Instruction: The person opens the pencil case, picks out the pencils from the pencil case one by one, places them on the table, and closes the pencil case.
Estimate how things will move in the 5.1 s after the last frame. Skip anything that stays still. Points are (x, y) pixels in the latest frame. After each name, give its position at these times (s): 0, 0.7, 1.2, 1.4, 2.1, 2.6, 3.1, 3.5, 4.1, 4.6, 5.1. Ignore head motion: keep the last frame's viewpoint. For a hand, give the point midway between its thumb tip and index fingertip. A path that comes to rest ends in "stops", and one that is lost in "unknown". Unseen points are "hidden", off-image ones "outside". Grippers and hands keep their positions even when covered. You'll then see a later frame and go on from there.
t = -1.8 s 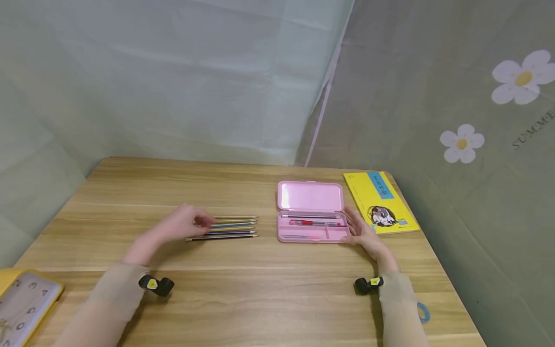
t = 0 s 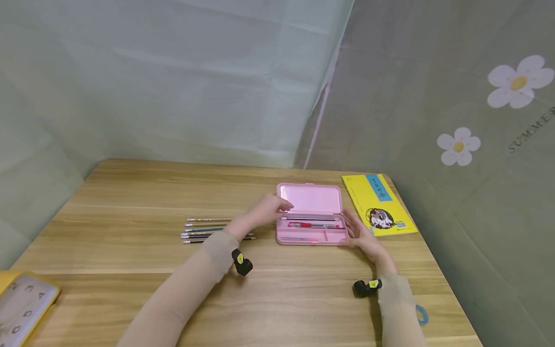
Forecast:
dark striped pencil: (308, 219) (308, 219) (308, 219) (308, 219) (307, 221) (308, 221) (308, 221) (307, 219) (306, 219) (295, 204) (266, 201)
left hand: (280, 211) (282, 220) (283, 221) (284, 221) (283, 220) (281, 220) (280, 221) (282, 220) (278, 219) (263, 208) (233, 204)

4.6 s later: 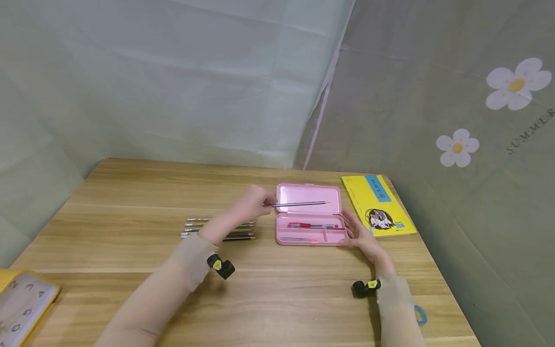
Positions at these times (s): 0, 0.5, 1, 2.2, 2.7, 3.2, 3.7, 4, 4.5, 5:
dark striped pencil: (295, 204) (265, 201) (234, 209) (220, 239) stops
left hand: (263, 208) (233, 204) (200, 213) (185, 241) (185, 242) (186, 241) (187, 240) (196, 231) (222, 202) (253, 196)

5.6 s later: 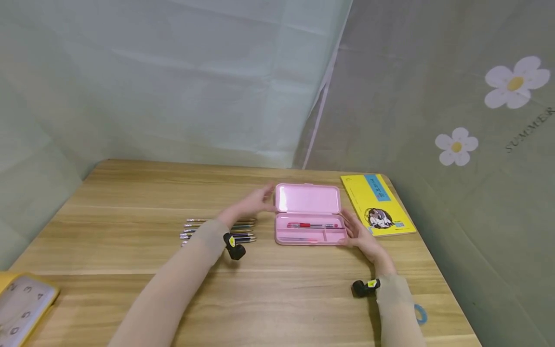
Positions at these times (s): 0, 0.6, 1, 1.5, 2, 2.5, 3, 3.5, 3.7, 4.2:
left hand: (267, 197) (268, 196) (268, 191) (274, 205) (276, 220) (276, 224) stops

